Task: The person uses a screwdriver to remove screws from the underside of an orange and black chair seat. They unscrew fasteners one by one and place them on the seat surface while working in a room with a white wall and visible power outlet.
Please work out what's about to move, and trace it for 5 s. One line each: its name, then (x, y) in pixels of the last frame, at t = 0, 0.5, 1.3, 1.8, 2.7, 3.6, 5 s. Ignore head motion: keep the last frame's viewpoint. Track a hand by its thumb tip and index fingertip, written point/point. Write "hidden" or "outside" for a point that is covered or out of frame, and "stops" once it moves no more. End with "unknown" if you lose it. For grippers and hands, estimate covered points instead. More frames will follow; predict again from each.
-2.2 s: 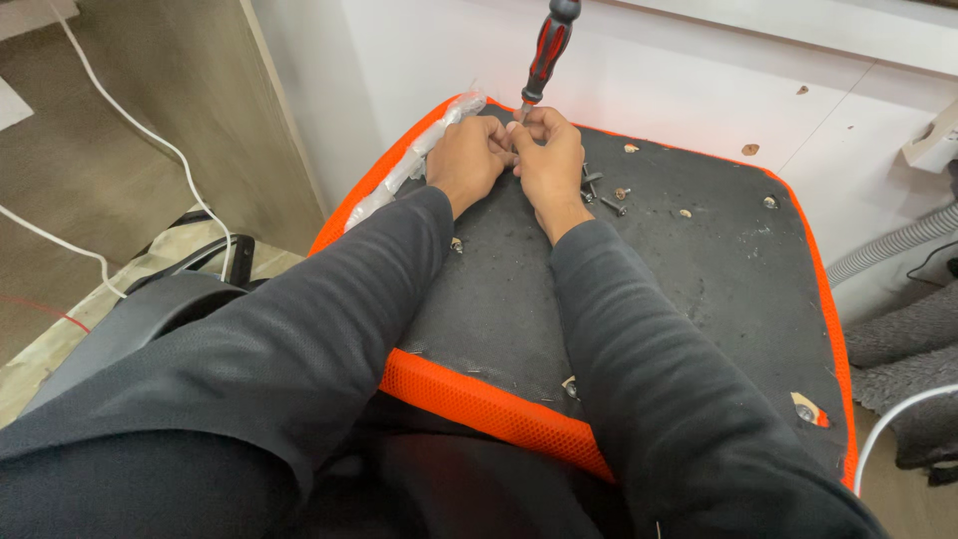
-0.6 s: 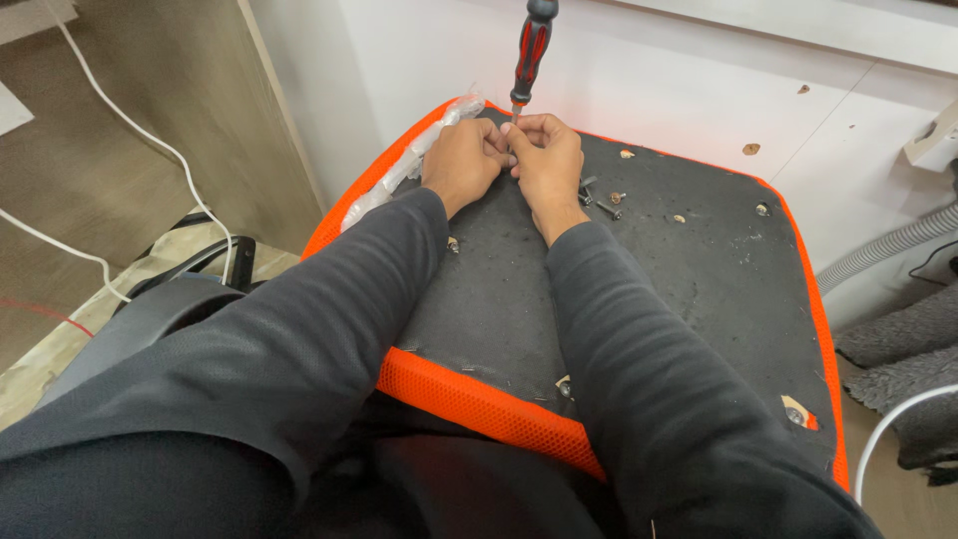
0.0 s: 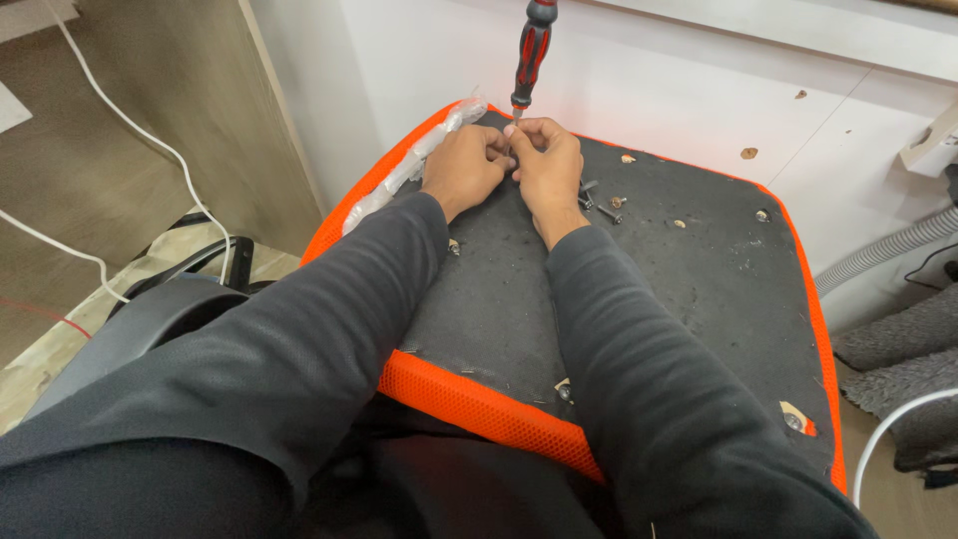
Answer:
red and black screwdriver: (525, 79) (525, 81) (552, 95) (593, 137) (594, 141) (586, 141) (581, 139)
left hand: (509, 162)/(508, 155) (513, 162)/(504, 159) (517, 163)/(506, 162) (499, 168)/(506, 148) (484, 171)/(498, 154) (486, 174)/(499, 163) (507, 173)/(510, 165)
right hand: (510, 127)/(514, 126) (506, 131)/(510, 132) (516, 109)/(526, 118) (563, 104)/(551, 130) (575, 103)/(558, 146) (557, 109)/(557, 137) (545, 110)/(544, 134)

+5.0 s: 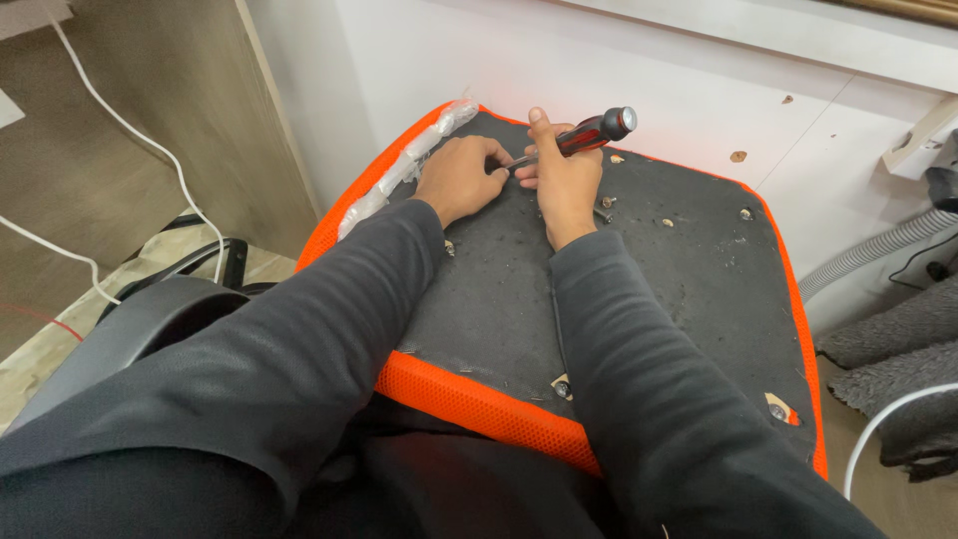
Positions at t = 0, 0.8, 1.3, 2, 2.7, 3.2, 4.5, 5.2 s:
red and black screwdriver: (572, 142) (613, 119) (750, 140) (746, 147) (733, 146) (729, 149) (748, 158) (751, 163)
long black screw: (603, 216) (603, 216) (603, 216) (603, 216) (603, 216) (603, 216) (603, 216) (640, 212)
bunch of black screws and hardware: hidden hidden (603, 184) hidden hidden hidden hidden (587, 202)
left hand: (499, 175)/(502, 167) (522, 170)/(519, 156) (603, 206)/(603, 168) (629, 198)/(621, 200) (619, 183)/(605, 188) (604, 171)/(594, 171) (628, 197)/(623, 199) (613, 218)/(596, 209)
right hand: (536, 113)/(535, 136) (593, 102)/(599, 101) (729, 125)/(752, 116) (728, 130)/(749, 119) (708, 130)/(713, 126) (711, 126)/(700, 132) (735, 133)/(719, 142) (739, 139)/(722, 146)

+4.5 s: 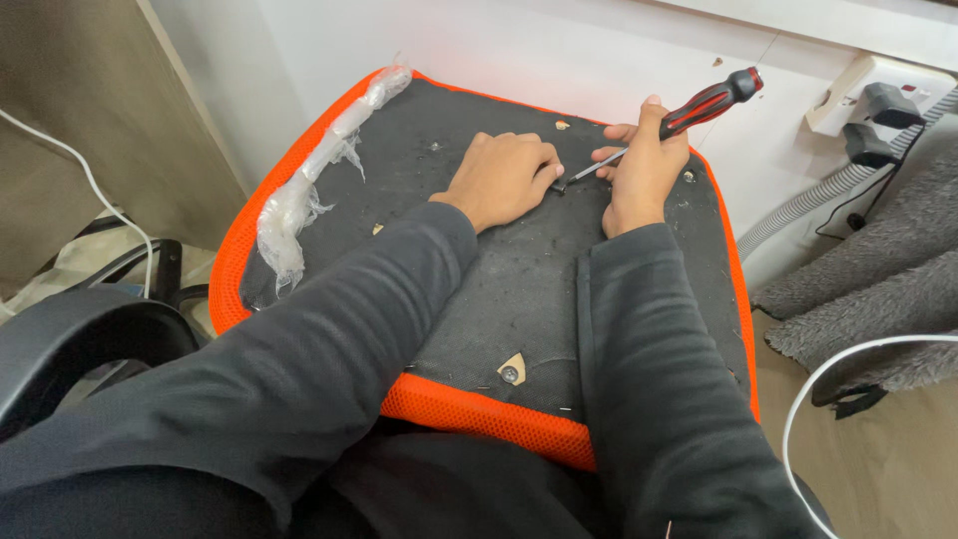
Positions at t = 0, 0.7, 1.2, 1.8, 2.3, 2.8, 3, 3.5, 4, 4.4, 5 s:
red and black screwdriver: (671, 124) (674, 129) (640, 123) (645, 125) (706, 135) (746, 132) (740, 124) (732, 121) (699, 112) (706, 111) (710, 110)
long black screw: (558, 187) (555, 187) (530, 184) (516, 179) stops
bunch of black screws and hardware: hidden (516, 176) (494, 172) (483, 176) (474, 179) stops
dark metal screw: (551, 173) (551, 173) (551, 173) (551, 173) (551, 173) (551, 173) (574, 176) (634, 185) stops
left hand: (557, 170)/(553, 171) (544, 192)/(526, 183) (512, 185)/(512, 170) (502, 143)/(488, 151) (595, 151)/(581, 153) (615, 188)/(616, 181) (623, 184)/(627, 181) (625, 191)/(629, 186) (626, 190)/(624, 185) stops
right hand: (657, 98)/(643, 108) (662, 105)/(647, 112) (620, 101)/(611, 114) (627, 98)/(613, 112) (702, 101)/(682, 117) (739, 103)/(722, 114) (730, 93)/(712, 108) (723, 89)/(707, 103) (675, 93)/(669, 107) (690, 93)/(678, 104) (697, 91)/(681, 99)

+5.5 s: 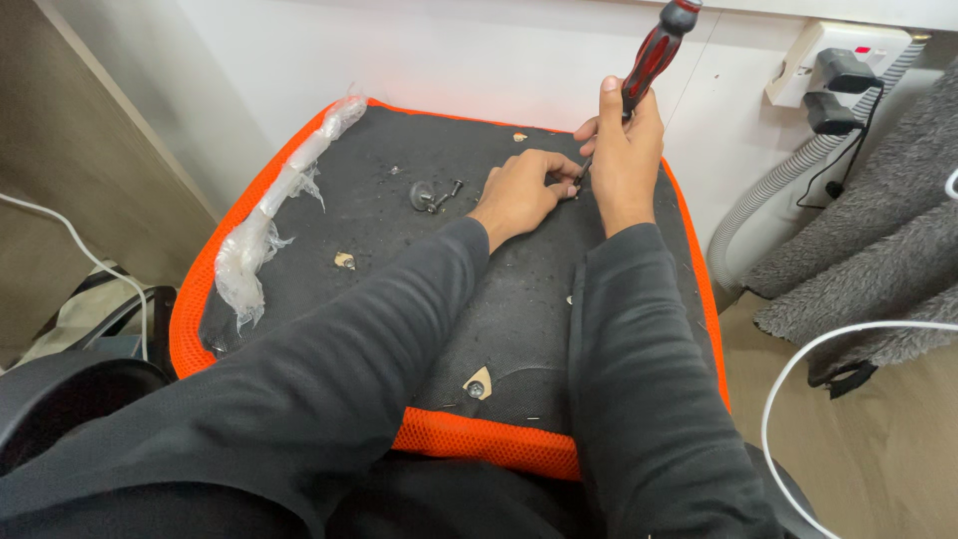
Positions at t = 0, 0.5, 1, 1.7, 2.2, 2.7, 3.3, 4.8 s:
red and black screwdriver: (633, 90) (615, 88) (616, 87) (594, 77) (590, 86) (601, 88) stops
right hand: (610, 76)/(601, 87) (594, 129)/(598, 92) (586, 125)/(603, 95) (581, 134)/(592, 106) (575, 139)/(590, 116) stops

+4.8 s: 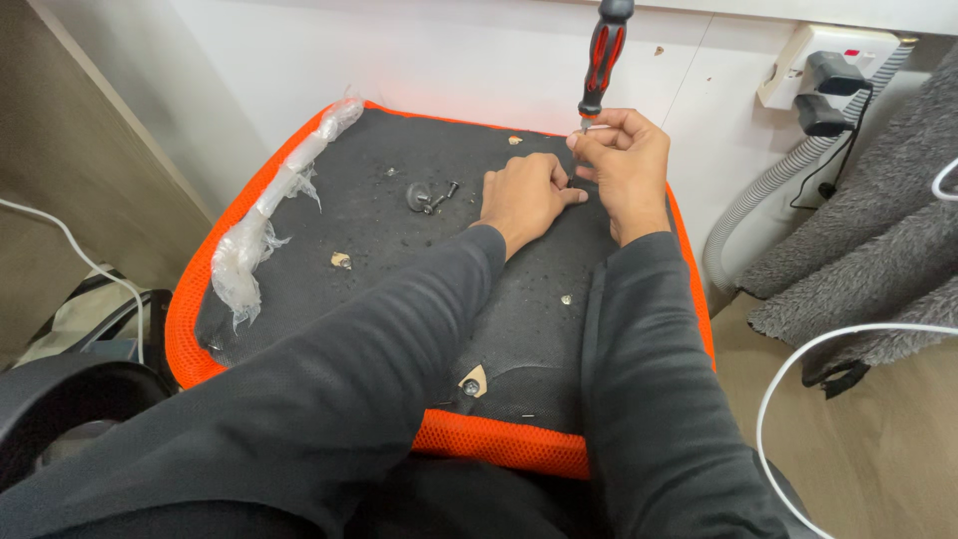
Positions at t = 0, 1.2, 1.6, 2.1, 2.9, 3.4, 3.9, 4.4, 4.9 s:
red and black screwdriver: (594, 87) (600, 90) (607, 96) (613, 100) (598, 90) stops
left hand: (584, 196)/(560, 195) (577, 196)/(567, 187) (576, 196)/(570, 180) (571, 185)/(570, 180) (570, 182)/(570, 182) (569, 183)/(572, 179) stops
right hand: (572, 138)/(588, 120) (574, 138)/(597, 121) (577, 137)/(609, 110) (579, 116)/(613, 100) (593, 103)/(597, 97) (581, 108)/(590, 97) (580, 103)/(589, 98) (581, 102)/(595, 85) (583, 103)/(600, 88)

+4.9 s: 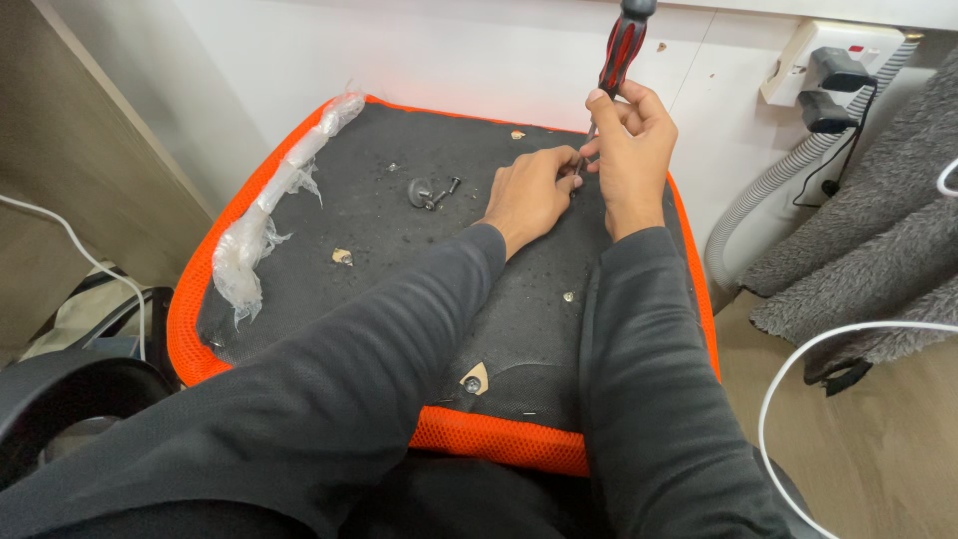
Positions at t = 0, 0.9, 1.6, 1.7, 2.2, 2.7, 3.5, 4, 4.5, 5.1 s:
red and black screwdriver: (609, 82) (599, 81) (593, 83) (594, 84) (598, 89) (600, 87) (587, 86) (589, 88) (602, 86) (605, 88)
right hand: (594, 96)/(611, 81) (588, 103)/(603, 90) (581, 104)/(598, 93) (576, 104)/(597, 89) (577, 102)/(598, 96) (579, 102)/(600, 96) (575, 107)/(591, 96) (570, 108)/(589, 101) (580, 105)/(594, 95) (583, 105)/(601, 94)

